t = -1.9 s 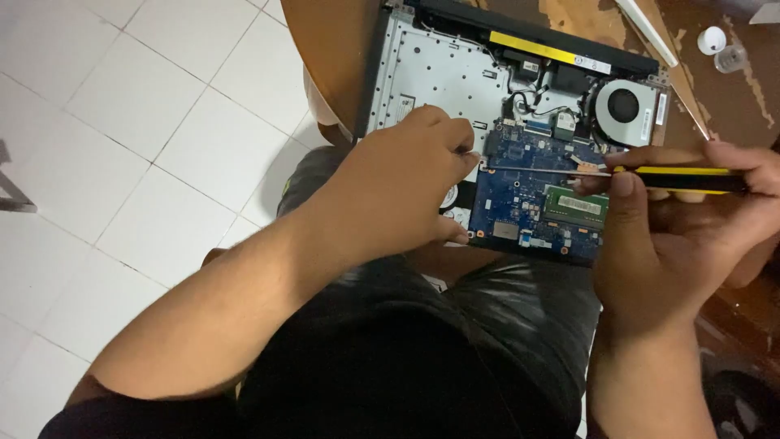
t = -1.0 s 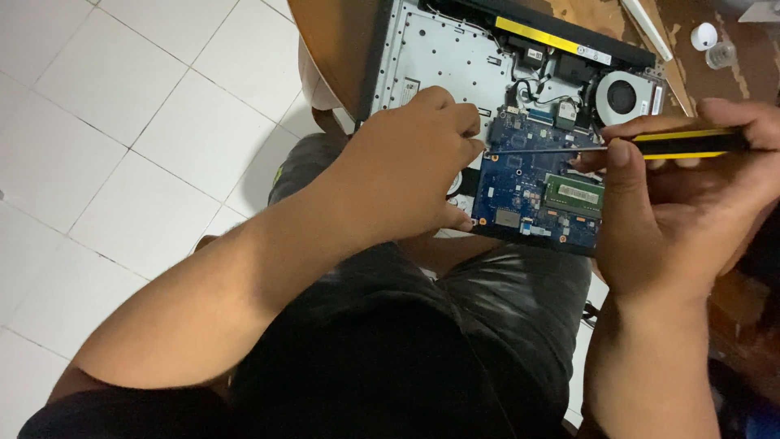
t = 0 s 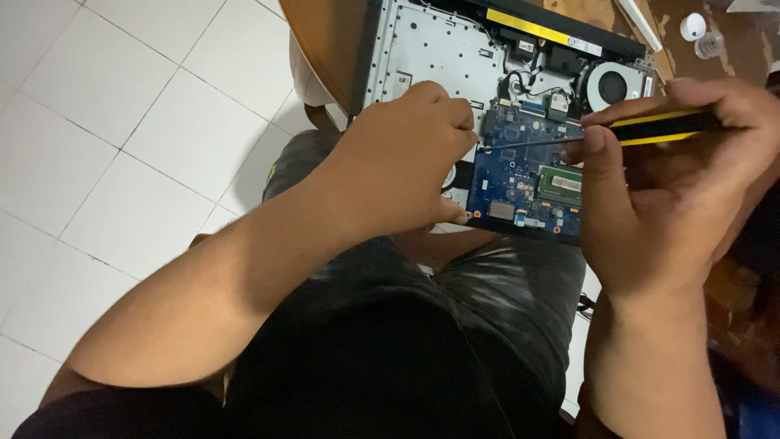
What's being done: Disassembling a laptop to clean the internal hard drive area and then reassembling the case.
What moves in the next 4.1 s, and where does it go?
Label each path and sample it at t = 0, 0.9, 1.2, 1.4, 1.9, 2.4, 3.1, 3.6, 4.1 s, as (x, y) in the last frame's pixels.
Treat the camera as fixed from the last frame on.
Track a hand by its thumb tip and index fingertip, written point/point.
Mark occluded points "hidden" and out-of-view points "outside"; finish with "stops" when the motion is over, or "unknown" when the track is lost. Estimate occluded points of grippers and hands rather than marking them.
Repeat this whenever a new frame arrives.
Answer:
yellow and black screwdriver: (612, 133) (618, 126) (646, 129) (694, 133) (692, 141) (697, 147) (689, 152) (680, 155) (675, 159)
left hand: (462, 216)/(461, 148) (460, 215)/(464, 146) (483, 197)/(481, 124) (493, 169)/(491, 143) (511, 153)/(507, 148) (510, 152)/(505, 148) (511, 153)/(503, 148) (508, 158)/(498, 154) (507, 154)/(497, 150)
right hand: (603, 123)/(679, 105) (610, 113)/(688, 92) (667, 107)/(682, 115) (734, 118)/(699, 120) (726, 130)/(712, 129) (735, 136)/(714, 134) (720, 141)/(707, 142) (712, 147)/(699, 145) (704, 160)/(692, 146)

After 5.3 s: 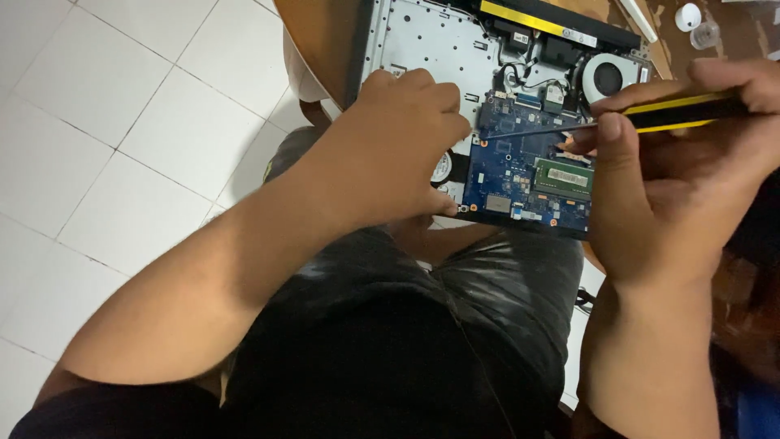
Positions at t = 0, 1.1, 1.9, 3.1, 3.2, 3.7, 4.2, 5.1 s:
yellow and black screwdriver: (622, 119) (596, 115) (553, 110) (551, 96) (556, 78) (555, 82) (565, 79) (585, 74)
left hand: (450, 205)/(451, 143) (450, 205)/(454, 148) (453, 204)/(454, 146) (449, 203)/(464, 136) (487, 175)/(501, 119) (510, 122)/(494, 126) (512, 127)/(516, 127) (512, 128)/(508, 125)
right hand: (621, 107)/(697, 84) (593, 105)/(665, 75) (547, 112)/(582, 61) (516, 82)/(591, 34) (513, 65)/(603, 18) (595, 41)/(596, 56) unknown

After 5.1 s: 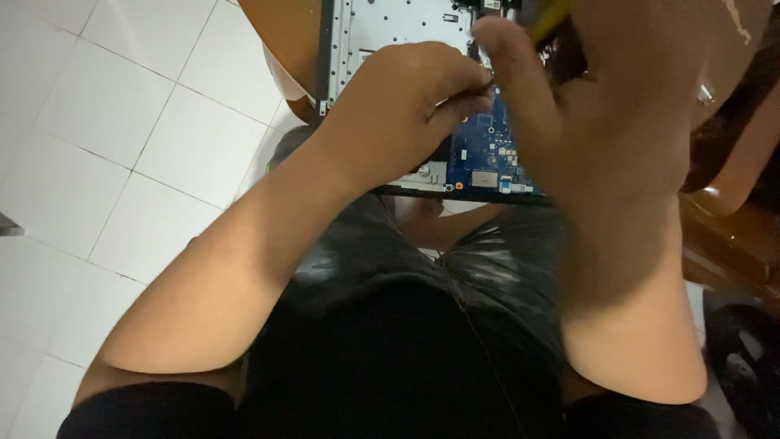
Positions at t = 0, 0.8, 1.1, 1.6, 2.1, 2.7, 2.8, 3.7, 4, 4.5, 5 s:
yellow and black screwdriver: (540, 32) (505, 44) (537, 30) (532, 26) (557, 57) (526, 161) (525, 162) (517, 175) (502, 192) (612, 174) outside
left hand: (482, 101)/(479, 98) (469, 100)/(485, 99) (473, 98)/(478, 102) (472, 85)/(480, 81) (421, 163)/(429, 103) (414, 183)/(421, 131) (415, 185)/(417, 131) (418, 187)/(418, 129) (415, 184)/(416, 131) (420, 191)/(424, 128) (427, 185)/(448, 111)
right hand: (490, 23)/(560, 43) (524, 31)/(508, 4) (523, 28)/(517, 13) (513, 32)/(530, 1) (574, 44)/outside (547, 158)/(595, 106) (547, 164)/(597, 107) (542, 177)/(560, 131) (556, 200)/(546, 163) (622, 182)/(710, 127) outside

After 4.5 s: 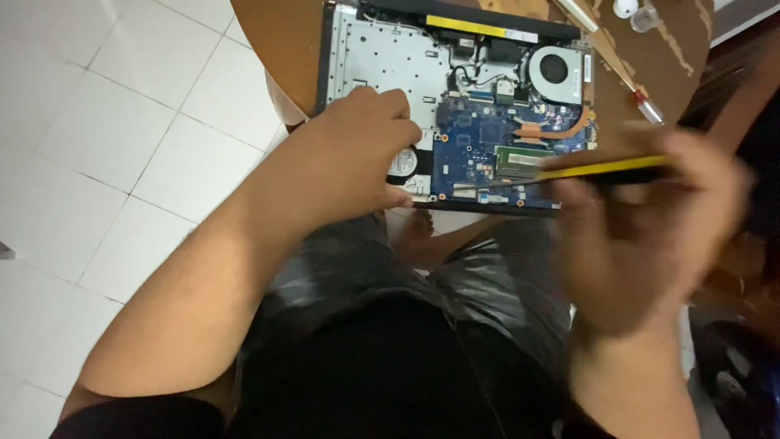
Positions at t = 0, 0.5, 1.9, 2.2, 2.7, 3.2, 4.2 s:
yellow and black screwdriver: (558, 174) outside (712, 42) (725, 37) (779, 32) (633, 130) (646, 141)
left hand: (406, 202)/(408, 147) (411, 196)/(428, 132) (412, 200)/(429, 142) (413, 199)/(429, 142) (419, 200)/(432, 132) (473, 174)/(485, 117) (414, 95)/(428, 58)
right hand: (566, 181)/(627, 134) outside (715, 62)/(720, 42) (738, 57)/(750, 42) outside (689, 130)/(673, 116) (708, 155)/(701, 128)

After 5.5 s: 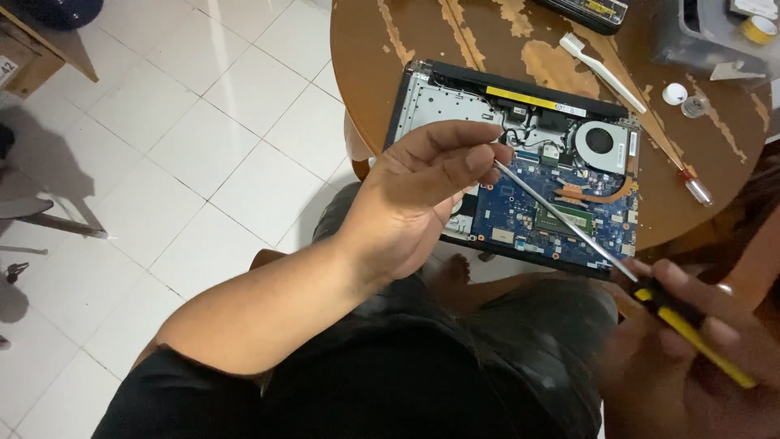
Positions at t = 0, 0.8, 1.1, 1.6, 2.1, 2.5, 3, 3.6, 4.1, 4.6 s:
yellow and black screwdriver: (636, 283) (670, 257) (657, 222) (661, 214) (501, 152) (434, 134) (429, 132) (421, 130) stops
left hand: (480, 163)/(493, 133) (500, 180)/(501, 173) (505, 187)/(507, 177) (389, 75)/(411, 28) (399, 222)/(400, 141) (399, 221)/(397, 162) stops
right hand: (665, 335)/(720, 332) (724, 276)/(705, 256) (718, 235)/(723, 223) (716, 233)/(725, 214) (531, 156)/(560, 126) (457, 132)/(465, 95) (451, 126)/(454, 89) (440, 126)/(443, 90) (442, 123)/(444, 87) (442, 120)/(438, 79)

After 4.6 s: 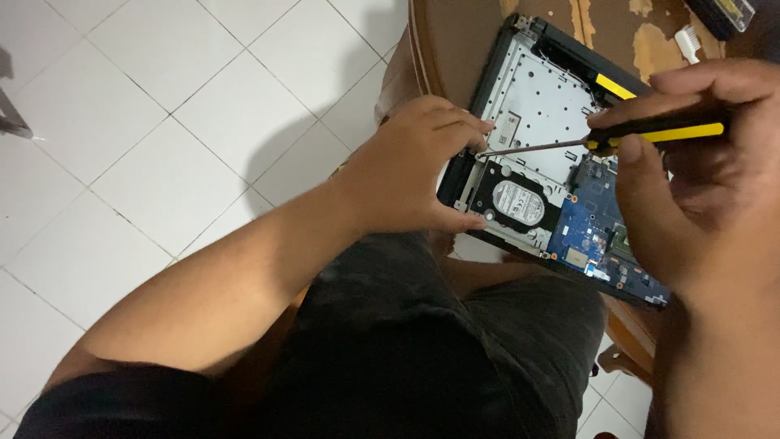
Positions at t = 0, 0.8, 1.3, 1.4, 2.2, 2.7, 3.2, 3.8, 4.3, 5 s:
yellow and black screwdriver: (596, 141) (600, 140) (605, 145) (624, 146) (639, 152) (639, 156) (629, 163) (601, 178) (620, 168) (629, 190)
left hand: (482, 229)/(485, 151) (482, 229)/(485, 150) (482, 229)/(484, 154) (485, 221)/(487, 145) (480, 162)/(478, 159) (485, 175)/(484, 160) (478, 165)/(464, 166) (477, 165)/(461, 170) (480, 169)/(479, 149) (449, 220)/(464, 196)
right hand: (628, 138)/(668, 87) (634, 138)/(667, 95) (638, 143)/(675, 107) (660, 140)/(694, 106) (694, 151)/(718, 114) (695, 153)/(715, 121) (675, 164)/(702, 135) (632, 188)/(668, 162) (655, 172)/(690, 156) (679, 181)/(661, 171)

